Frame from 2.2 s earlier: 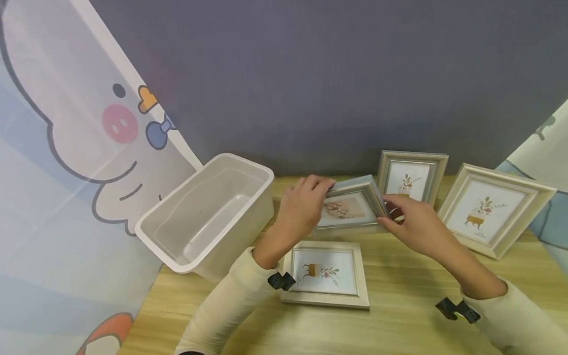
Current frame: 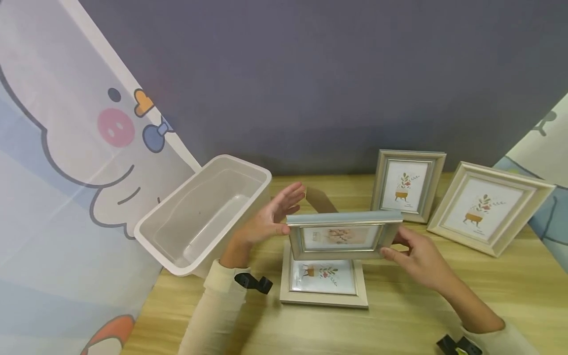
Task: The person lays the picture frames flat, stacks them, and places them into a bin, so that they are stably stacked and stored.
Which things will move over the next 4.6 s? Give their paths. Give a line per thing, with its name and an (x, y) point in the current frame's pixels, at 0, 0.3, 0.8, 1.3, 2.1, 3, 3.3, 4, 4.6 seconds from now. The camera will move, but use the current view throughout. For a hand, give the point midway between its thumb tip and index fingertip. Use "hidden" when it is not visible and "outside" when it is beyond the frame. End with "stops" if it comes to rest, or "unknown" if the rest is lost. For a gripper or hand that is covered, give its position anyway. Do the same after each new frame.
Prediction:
grey picture frame with pink bouquet print: (342, 235) (340, 234) (339, 236) (339, 235) (336, 234) (322, 255) (323, 261) (322, 270) (322, 273)
left hand: (294, 206) (293, 204) (292, 206) (291, 208) (287, 214) (282, 221) (286, 229) (287, 239) (288, 242)
right hand: (386, 249) (384, 246) (384, 245) (383, 244) (378, 245) (368, 256) (367, 262) (364, 269) (363, 273)

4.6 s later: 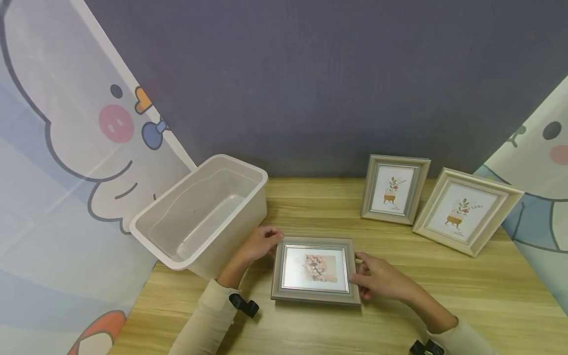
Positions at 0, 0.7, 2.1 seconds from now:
left hand: (282, 240) (282, 240) (315, 209)
right hand: (353, 270) (352, 271) (376, 230)

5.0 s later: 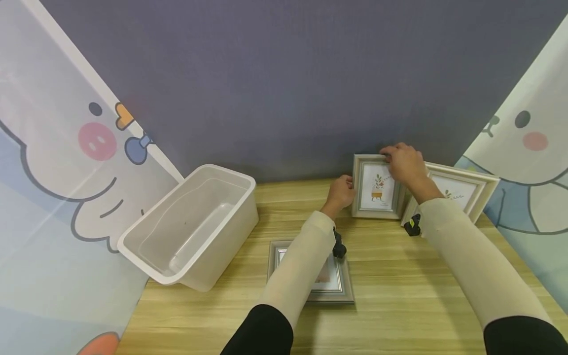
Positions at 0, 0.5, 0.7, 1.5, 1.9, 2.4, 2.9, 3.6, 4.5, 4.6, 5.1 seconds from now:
grey picture frame with deer print: (378, 186) (375, 182) (372, 181) (365, 181) (363, 183) (353, 189) (336, 198) (324, 220) (326, 223) (324, 224) (324, 230)
left hand: (356, 185) (352, 179) (348, 177) (344, 174) (344, 174) (341, 171) (338, 179) (327, 200) (283, 205) (281, 207) (278, 202)
right hand: (389, 153) (388, 148) (386, 147) (391, 151) (396, 158) (393, 178) (378, 206) (362, 226) (366, 230) stops

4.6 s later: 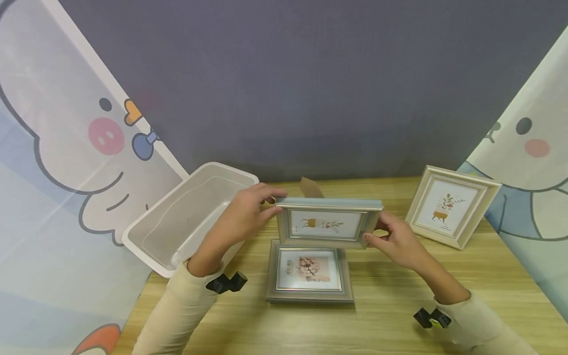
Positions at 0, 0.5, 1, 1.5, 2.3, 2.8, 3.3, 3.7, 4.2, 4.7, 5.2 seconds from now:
grey picture frame with deer print: (327, 223) (326, 228) (325, 231) (326, 232) (328, 233) (328, 229) (328, 227) (328, 226) (326, 227) (316, 237) (314, 251)
left hand: (284, 204) (282, 199) (285, 202) (286, 202) (285, 201) (284, 198) (286, 201) (286, 202) (284, 197) (278, 201) (277, 218)
right hand: (366, 230) (366, 232) (366, 234) (367, 235) (369, 234) (369, 233) (368, 233) (368, 232) (366, 234) (359, 233) (356, 242)

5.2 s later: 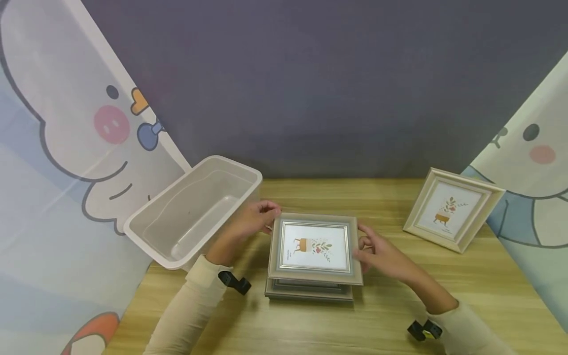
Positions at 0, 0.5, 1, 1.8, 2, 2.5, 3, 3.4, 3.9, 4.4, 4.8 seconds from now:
grey picture frame with deer print: (315, 248) (310, 259) (310, 262) stops
left hand: (279, 214) (276, 228) (277, 231) (278, 234) (280, 233) (302, 221) (332, 225) (359, 228) (389, 231) (400, 227) (408, 213)
right hand: (357, 240) (350, 252) (348, 257) (347, 258) (347, 258) (352, 251) (370, 236) (394, 213) (417, 197) (467, 174) (478, 173)

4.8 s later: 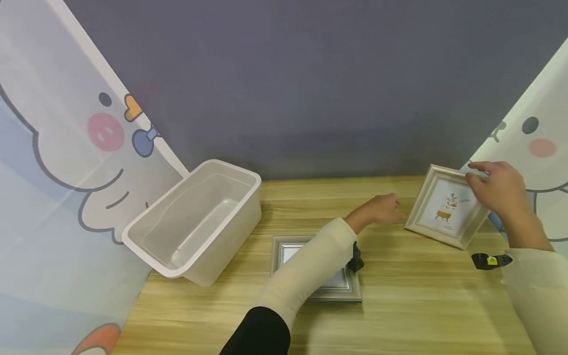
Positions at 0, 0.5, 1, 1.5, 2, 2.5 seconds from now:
left hand: (410, 211) (420, 200) (422, 200) (427, 201) (424, 201) (428, 199)
right hand: (479, 168) (476, 172) (474, 172) (471, 174) (470, 175) (476, 172)

